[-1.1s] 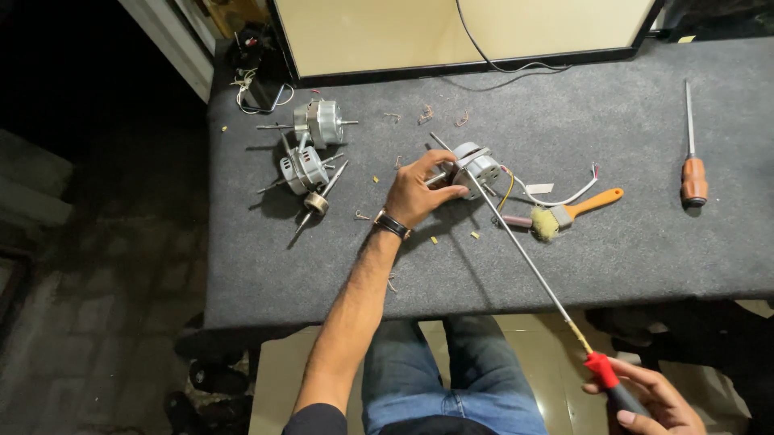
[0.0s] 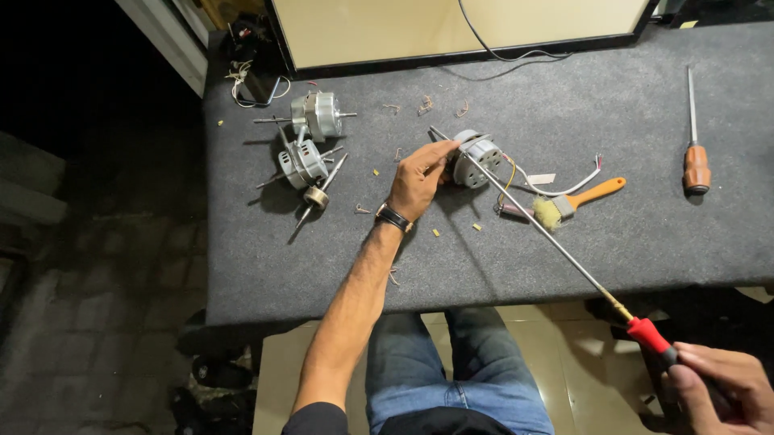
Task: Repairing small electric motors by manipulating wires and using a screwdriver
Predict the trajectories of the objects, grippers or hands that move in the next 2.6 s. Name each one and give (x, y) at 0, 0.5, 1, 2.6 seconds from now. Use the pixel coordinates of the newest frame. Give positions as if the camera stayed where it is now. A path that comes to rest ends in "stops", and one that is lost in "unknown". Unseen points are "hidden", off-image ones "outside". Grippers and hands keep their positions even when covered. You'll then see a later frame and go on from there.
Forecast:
long screwdriver with red and black handle: (602, 291) (614, 281) (623, 272) (621, 278)

